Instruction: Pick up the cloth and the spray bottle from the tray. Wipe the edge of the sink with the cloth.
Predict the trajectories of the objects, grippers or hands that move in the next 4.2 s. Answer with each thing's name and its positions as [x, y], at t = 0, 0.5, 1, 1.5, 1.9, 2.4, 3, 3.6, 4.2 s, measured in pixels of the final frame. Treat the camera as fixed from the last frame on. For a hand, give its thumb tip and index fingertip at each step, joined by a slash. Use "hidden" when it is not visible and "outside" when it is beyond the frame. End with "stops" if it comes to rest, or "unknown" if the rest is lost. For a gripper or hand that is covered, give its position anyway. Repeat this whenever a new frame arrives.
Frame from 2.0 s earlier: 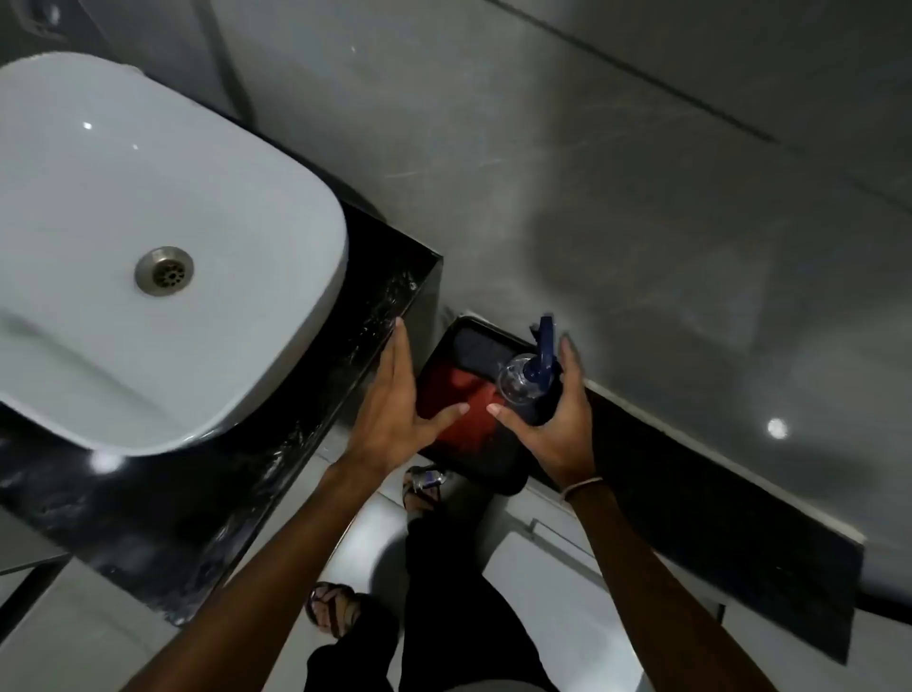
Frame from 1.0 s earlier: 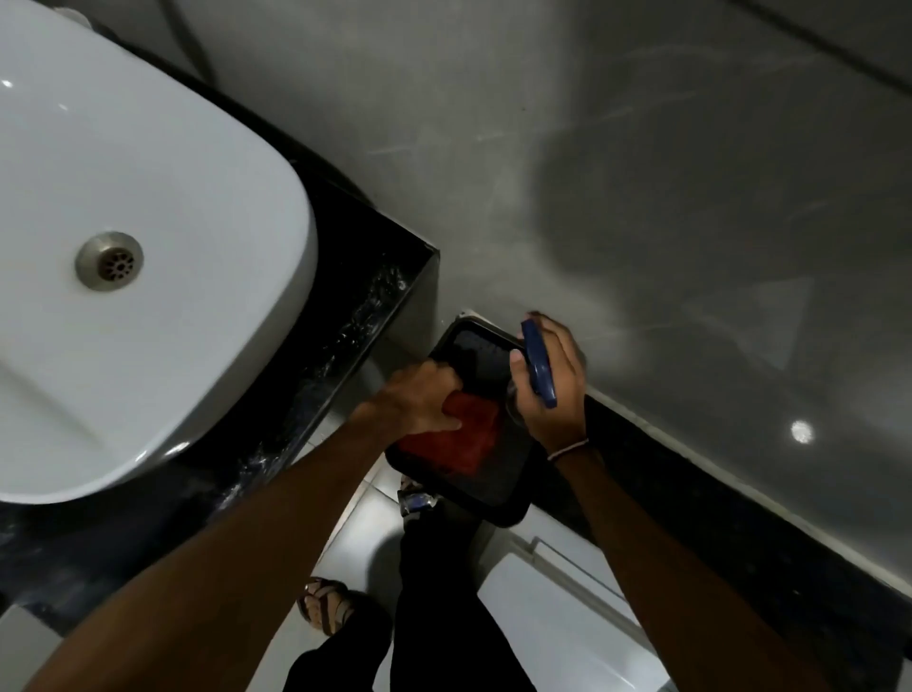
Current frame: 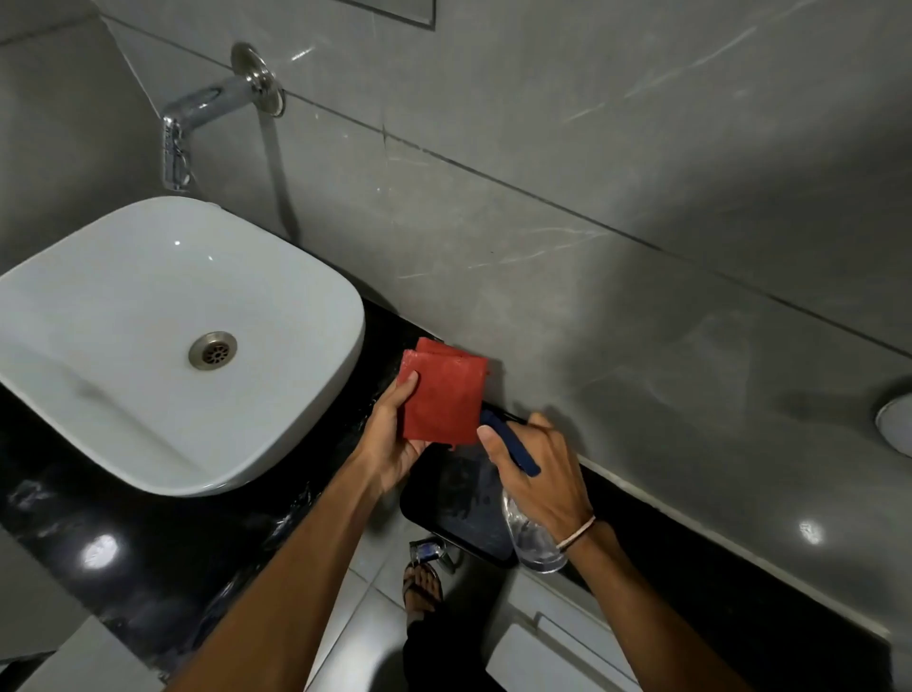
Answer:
red cloth: [443, 394] [417, 398] [446, 407] [432, 438] [432, 331] [399, 359] [260, 533] [405, 354] [184, 597]
clear spray bottle with blue trigger: [526, 499] [519, 446] stops
left hand: [420, 374]/[431, 364] [413, 395]/[409, 384] [432, 392]/[432, 383] [357, 381]/[346, 363] [154, 441]/[143, 391] [141, 442]/[136, 389] [139, 445]/[136, 387] [139, 442]/[131, 388] outside
right hand: [484, 425]/[494, 448] [506, 409]/[526, 403] [522, 422]/[531, 402] [465, 414]/[434, 415] [421, 347]/[436, 333] [375, 365]/[389, 341] [240, 555]/[257, 496] [380, 370]/[402, 337] [177, 593]/[203, 535]

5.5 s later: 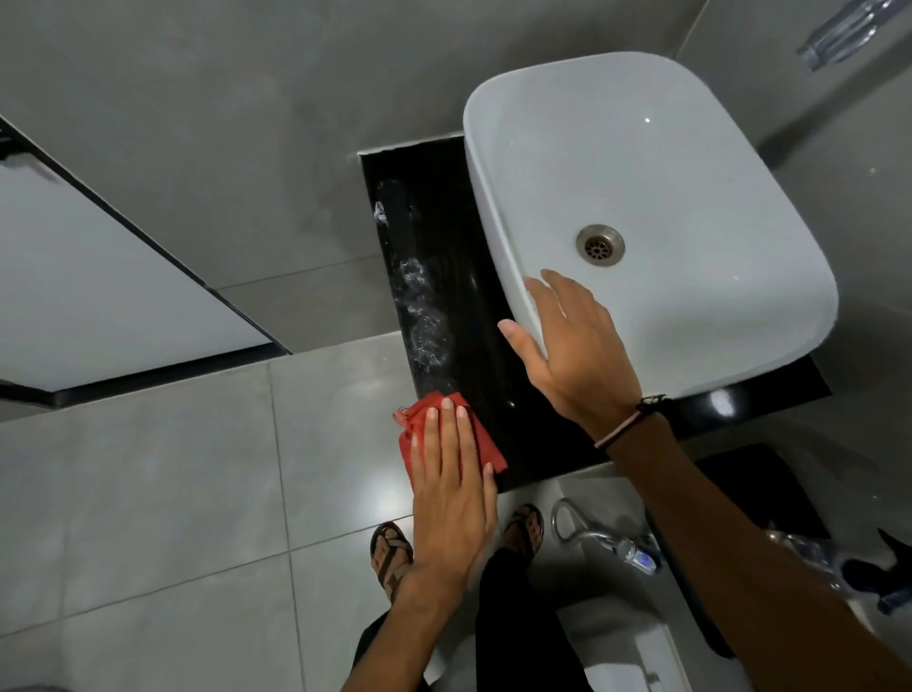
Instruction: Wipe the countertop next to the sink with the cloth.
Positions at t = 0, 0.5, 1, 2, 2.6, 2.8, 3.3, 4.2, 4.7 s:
red cloth: [447, 437] [399, 244] [390, 182] [406, 157] [483, 365] [502, 396] [373, 174] [449, 437] [386, 210]
left hand: [482, 466]/[456, 418] [429, 269]/[418, 227] [424, 208]/[418, 170] [433, 184]/[432, 143] [510, 411]/[523, 366] [527, 439]/[539, 395] [399, 202]/[398, 160] [483, 477]/[485, 422] [401, 222]/[362, 198]
right hand: [509, 321]/[534, 290] [499, 313]/[528, 268] [496, 305]/[528, 257] [528, 323]/[539, 278] [527, 327]/[539, 277] stops

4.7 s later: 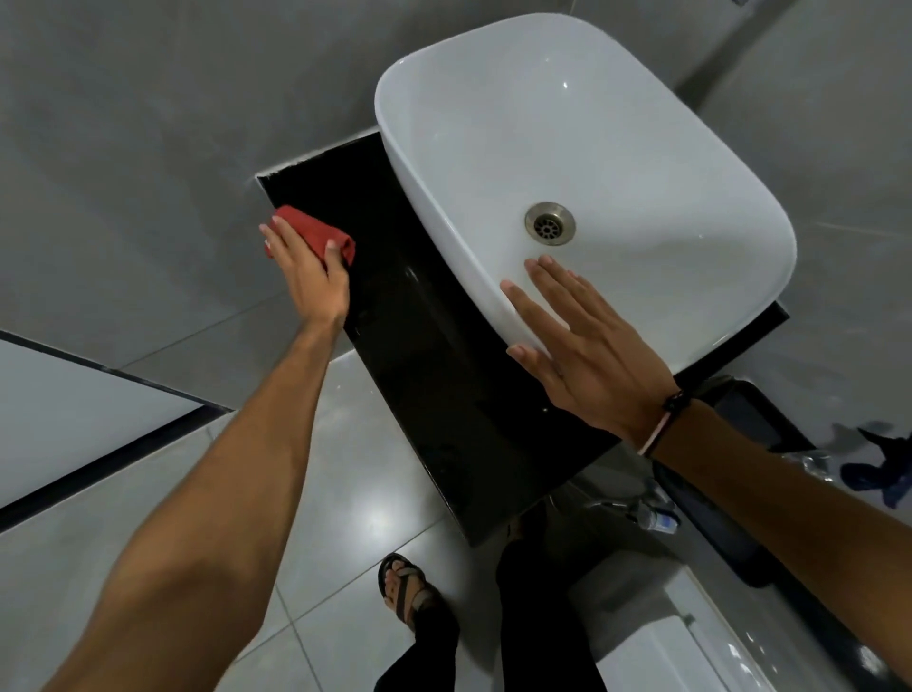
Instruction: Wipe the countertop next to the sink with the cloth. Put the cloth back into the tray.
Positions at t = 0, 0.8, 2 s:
red cloth: [311, 235] [487, 534] [733, 471]
left hand: [333, 245]/[278, 227] [463, 524]/[459, 474] [695, 460]/[704, 456]
right hand: [512, 340]/[513, 280] [503, 529]/[522, 497] [750, 492]/[752, 476]

